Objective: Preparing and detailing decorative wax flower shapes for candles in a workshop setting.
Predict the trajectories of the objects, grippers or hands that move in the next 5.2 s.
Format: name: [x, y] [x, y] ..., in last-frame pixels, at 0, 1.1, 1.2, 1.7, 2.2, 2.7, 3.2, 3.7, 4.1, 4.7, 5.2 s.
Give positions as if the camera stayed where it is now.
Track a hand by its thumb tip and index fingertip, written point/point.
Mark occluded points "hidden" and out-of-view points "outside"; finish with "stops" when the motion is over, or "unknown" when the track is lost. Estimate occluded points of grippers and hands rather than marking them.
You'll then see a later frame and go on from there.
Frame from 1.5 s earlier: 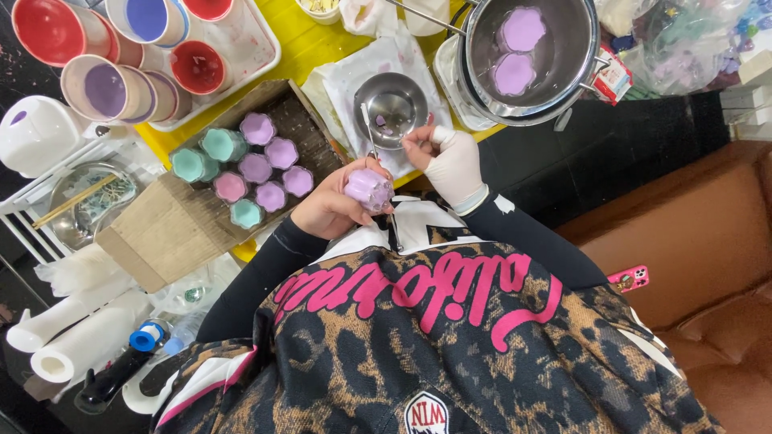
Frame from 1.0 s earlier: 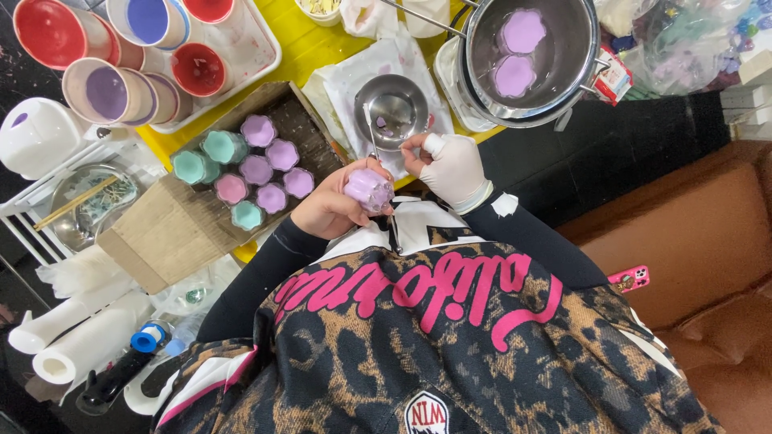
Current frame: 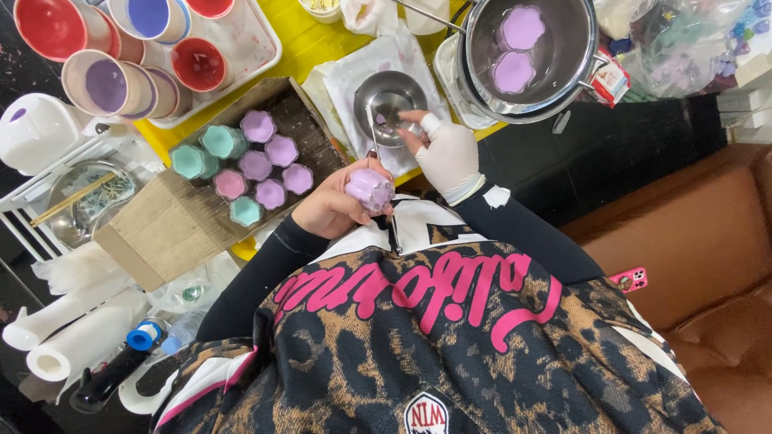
purple wax flower in clear cup: [369, 189] [369, 191] [369, 191] [378, 197] [385, 204] [384, 174] [384, 163] [381, 156] stops
long thin metal stirring spoon: [379, 162] [381, 165] [379, 163] [391, 164] [422, 152] [493, 141] [511, 149] [505, 145] [510, 143] [491, 139] [483, 138]
left hand: [360, 223]/[385, 178] [361, 227]/[386, 182] [360, 227]/[386, 181] [367, 232]/[397, 186] [381, 244]/[402, 190] [396, 205]/[390, 147] [405, 179]/[373, 125] [402, 169]/[372, 130] [404, 168]/[377, 128] [407, 164]/[377, 131] [407, 166]/[376, 136]
right hand: [399, 135]/[403, 116] [403, 146]/[433, 135] [408, 148]/[432, 135] [406, 186]/[379, 160] [424, 143]/[408, 132] [464, 149]/[447, 144] [488, 154]/[470, 163] [494, 146]/[480, 161] [486, 139]/[476, 158] [450, 134]/[461, 158] [445, 134]/[451, 158]

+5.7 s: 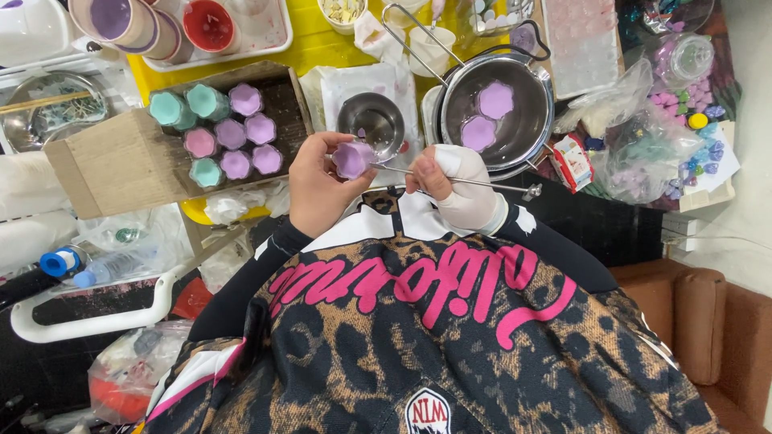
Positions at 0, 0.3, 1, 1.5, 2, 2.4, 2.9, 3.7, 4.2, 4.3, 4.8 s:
purple wax flower in clear cup: [352, 159] [353, 162] [352, 162] [357, 165] [358, 162] [371, 163] [364, 155] stops
long thin metal stirring spoon: [449, 178] [445, 175] [447, 179] [441, 172] [449, 177] [494, 166] [466, 196] [465, 190] [454, 191] [455, 189] [467, 183]
left hand: [373, 171]/[349, 139] [371, 173]/[350, 141] [372, 174]/[348, 141] [374, 178]/[352, 144] [375, 176]/[352, 143] [381, 187]/[372, 142] [380, 172]/[360, 130] [377, 174]/[359, 143] [372, 172]/[360, 143] [374, 172]/[360, 143] [375, 180]/[360, 145]
right hand: [421, 165]/[417, 186] [416, 159]/[416, 183] [421, 164]/[416, 185] [415, 155]/[416, 179] [424, 159]/[420, 180] [476, 143]/[465, 170] [444, 181]/[449, 201] [443, 170]/[442, 188] [431, 173]/[427, 195] [433, 170]/[422, 190] [449, 162]/[436, 182]

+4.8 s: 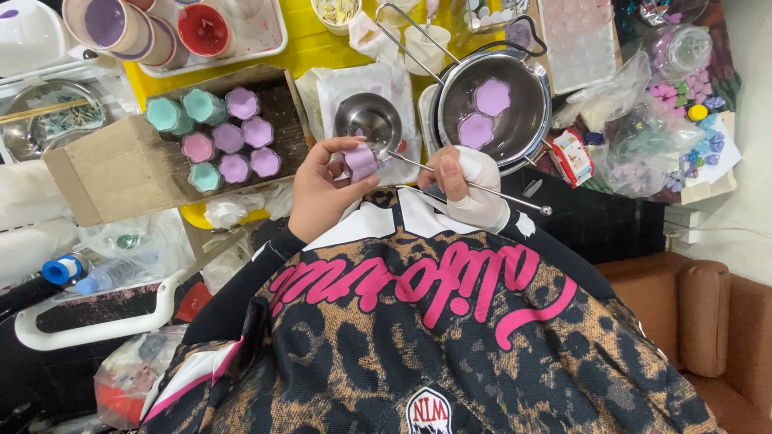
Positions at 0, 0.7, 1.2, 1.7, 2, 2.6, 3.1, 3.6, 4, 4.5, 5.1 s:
purple wax flower in clear cup: [361, 162] [358, 163] [359, 165] [362, 156] [412, 148] [485, 122] [481, 127] [597, 117] stops
long thin metal stirring spoon: [464, 181] [469, 185] [471, 188] [510, 177] [568, 177] [609, 190] [592, 189] [587, 186] [578, 179] [517, 174] [466, 179]
left hand: [372, 181]/[356, 146] [370, 176]/[357, 148] [373, 182]/[349, 147] [376, 174]/[356, 133] [419, 171]/[407, 112] [470, 144]/[503, 93] [460, 124]/[483, 104] [469, 148]/[483, 116] [344, 140]/[333, 132] [327, 187]/[318, 187] [361, 160]/[354, 156]
right hand: [445, 161]/[433, 181] [455, 169]/[456, 192] [464, 172]/[459, 196] [530, 165]/[488, 179] [608, 165]/[553, 177] [648, 181]/[586, 191] [632, 179]/[577, 188] [624, 175]/[566, 190] [613, 167]/[557, 182] [513, 155]/[489, 177] [480, 165]/[446, 184]

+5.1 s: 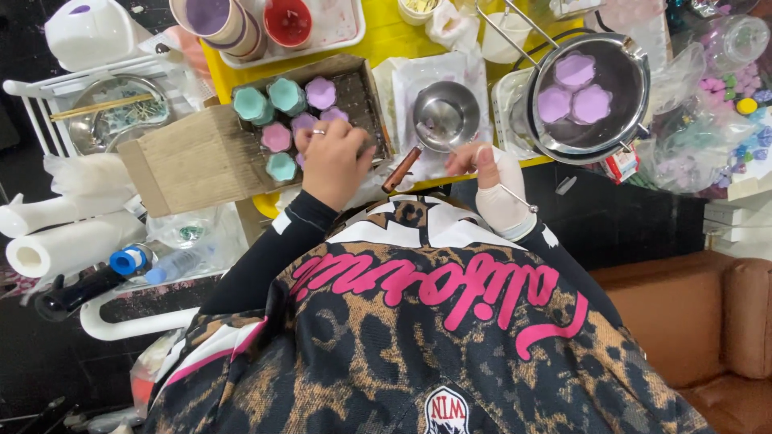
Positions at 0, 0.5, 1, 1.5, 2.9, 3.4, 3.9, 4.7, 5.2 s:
long thin metal stirring spoon: [475, 168] [425, 179] [415, 190] [424, 183] [485, 195] [487, 200] [495, 206] [489, 201] [497, 200]
left hand: [372, 150]/[365, 145] [393, 171]/[389, 165] [394, 180]/[397, 168] [398, 181]/[400, 168] [420, 158]/[418, 153] [416, 174]/[409, 162] stops
right hand: [488, 153]/[456, 174] [401, 171]/[414, 176] [400, 175]/[411, 169] [408, 170]/[421, 172] [474, 197]/[483, 199] [476, 204]/[487, 207] [484, 208]/[493, 212] [479, 209]/[492, 212] [486, 203]/[494, 208]

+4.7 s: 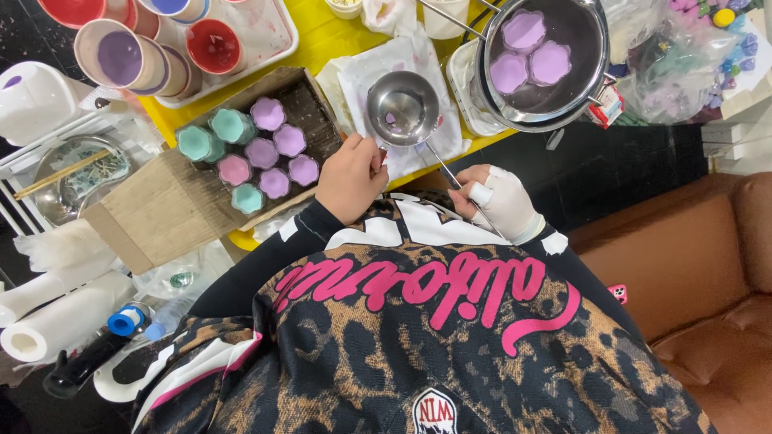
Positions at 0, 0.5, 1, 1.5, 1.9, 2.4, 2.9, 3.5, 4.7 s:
long thin metal stirring spoon: [460, 186] [468, 183] [476, 180] [472, 170] [405, 157] [386, 137] [374, 143] [384, 143] [382, 158]
left hand: [383, 168]/[372, 164] [385, 170]/[373, 166] [387, 171]/[375, 167] [391, 171]/[378, 165] [351, 192]/[347, 175] [361, 195]/[357, 173] stops
right hand: [451, 196]/[465, 196] [458, 188]/[466, 191] [467, 176]/[467, 177] [466, 168]/[465, 168] [391, 143]/[394, 170] [355, 134]/[394, 143] [352, 136]/[374, 149] [361, 129]/[376, 159] [367, 153]/[391, 165]

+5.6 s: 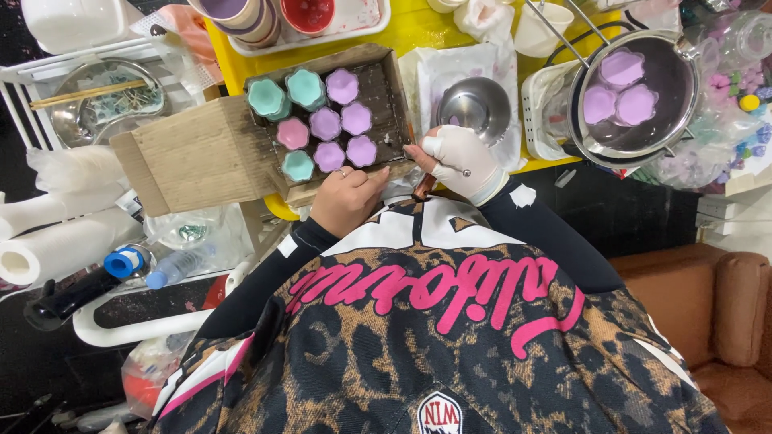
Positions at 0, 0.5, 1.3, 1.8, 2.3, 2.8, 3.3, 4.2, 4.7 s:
long thin metal stirring spoon: [425, 162] [458, 170] [520, 191] [526, 193] [499, 186] [501, 198] [506, 199] [430, 161] [418, 153]
right hand: [409, 154]/[429, 160] [444, 165]/[452, 167] [537, 185]/[523, 198] [546, 183]/[532, 197] [490, 198]/[497, 200] [506, 193]/[497, 199] [517, 196]/[505, 207] [411, 151]/[428, 165] [403, 147]/[419, 155]

